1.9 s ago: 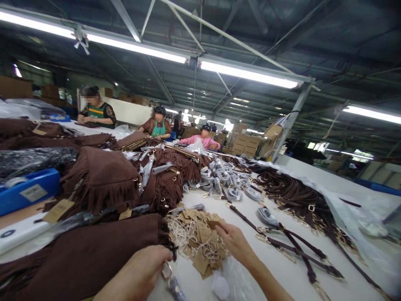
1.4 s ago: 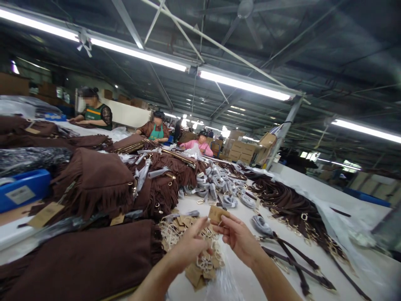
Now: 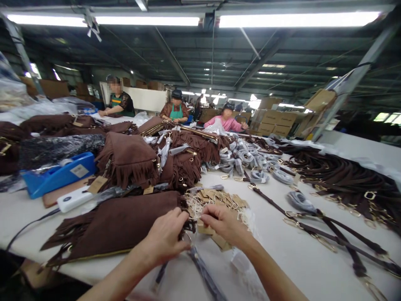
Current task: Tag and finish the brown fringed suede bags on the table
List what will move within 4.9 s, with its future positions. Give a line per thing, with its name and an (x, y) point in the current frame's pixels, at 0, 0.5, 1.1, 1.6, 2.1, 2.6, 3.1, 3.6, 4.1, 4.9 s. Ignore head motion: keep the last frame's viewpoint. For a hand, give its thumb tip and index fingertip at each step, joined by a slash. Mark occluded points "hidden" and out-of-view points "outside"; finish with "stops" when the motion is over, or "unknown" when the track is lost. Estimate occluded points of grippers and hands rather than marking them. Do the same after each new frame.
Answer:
brown fringed suede bag: (119, 224) (119, 224) (106, 233) (111, 230) (112, 229) (111, 230) (109, 230) (107, 230) stops
kraft paper hang tag: (205, 227) hidden hidden (206, 247) (207, 243) hidden hidden hidden (203, 250) (204, 253)
left hand: (185, 238)/(189, 228) (173, 240)/(181, 234) (158, 255)/(168, 248) (158, 258)/(169, 251) (157, 262)/(167, 253) (156, 261)/(162, 253) (155, 260)/(162, 252) (156, 258)/(160, 251) (154, 259)/(160, 250) (157, 255)/(164, 252)
right hand: (202, 218)/(204, 227) (190, 256)/(187, 259) (176, 239)/(182, 246) (172, 239)/(175, 250) (173, 241)/(176, 252) (176, 248)/(176, 258) (172, 249)/(172, 259) (166, 244)/(170, 257) (162, 240)/(166, 254) (162, 241)/(164, 256)

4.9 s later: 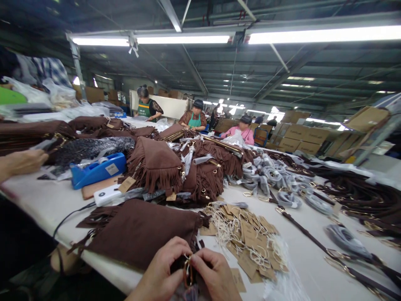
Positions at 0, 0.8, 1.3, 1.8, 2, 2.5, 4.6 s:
brown fringed suede bag: (143, 232) (145, 233) (145, 234) (145, 233) (145, 235) (146, 233) (143, 240)
kraft paper hang tag: (237, 280) (238, 282) (237, 283) (222, 285) (214, 287) hidden (200, 263)
left hand: (187, 270)/(194, 268) (183, 263)/(189, 273) (182, 260)/(184, 273) (180, 244)/(182, 253) (183, 239)/(185, 245) (191, 248)/(190, 263) (198, 262)/(204, 253)
right hand: (190, 254)/(190, 271) (190, 260)/(190, 275) (191, 261)/(191, 277) (192, 254)/(186, 260) (190, 250)/(189, 259) (193, 243)/(194, 255) (205, 279)/(196, 288)

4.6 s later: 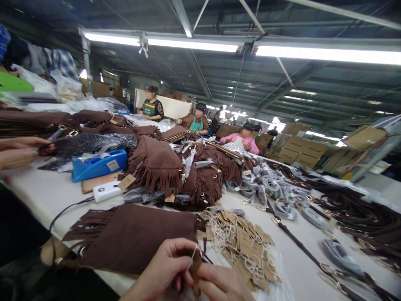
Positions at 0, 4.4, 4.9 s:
brown fringed suede bag: (141, 238) (143, 155) (143, 155)
kraft paper hang tag: (196, 266) (164, 159) (164, 159)
brown fringed suede bag: hidden (161, 250) (141, 249)
left hand: (194, 264)/(201, 256) (129, 241)/(136, 235) (130, 226)/(137, 227)
right hand: (200, 282)/(190, 291) (209, 268)/(191, 229) (160, 240)/(155, 251)

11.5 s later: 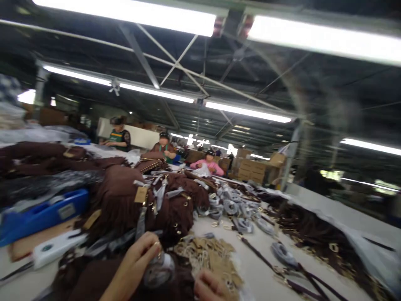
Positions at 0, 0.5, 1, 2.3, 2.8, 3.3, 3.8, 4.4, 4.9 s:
brown fringed suede bag: (107, 283) (107, 283) (107, 283) (107, 283) (107, 283) (107, 283) (107, 283) (107, 283) outside
coiled plastic-wrapped strap with gold clasp: (159, 270) (169, 268) (179, 266) (163, 267) (164, 269) (171, 272) (172, 277) (174, 276) (200, 267)

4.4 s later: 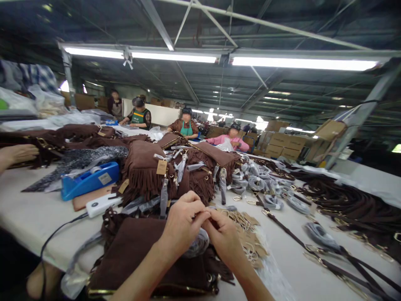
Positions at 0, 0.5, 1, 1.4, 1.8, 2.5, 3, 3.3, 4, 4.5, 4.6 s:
brown fringed suede bag: (147, 255) (159, 259) (164, 261) (165, 254) (169, 255) (161, 262) (150, 258) (154, 263) (171, 249) (169, 248) (168, 248)
coiled plastic-wrapped strap with gold clasp: (197, 242) (225, 241) (193, 295) outside outside outside (169, 297) (158, 260) (154, 274) (157, 279) (163, 279)
left hand: (205, 210)/(205, 223) (157, 291)/(165, 283) (165, 234)/(163, 242) (157, 221)/(157, 227) (158, 220)/(163, 223) (140, 250)/(143, 243) (136, 247)/(144, 248) (141, 235)/(142, 240) (129, 248)/(136, 239) (130, 247)/(144, 234) (128, 250)/(144, 239)
right hand: (200, 217)/(196, 222) (237, 223)/(236, 231) outside (180, 293)/outside outside (187, 279)/(182, 290) (181, 222)/(185, 236) (157, 242)/(162, 255) (151, 251)/(147, 263) (147, 252)/(151, 258) (148, 252)/(153, 256)

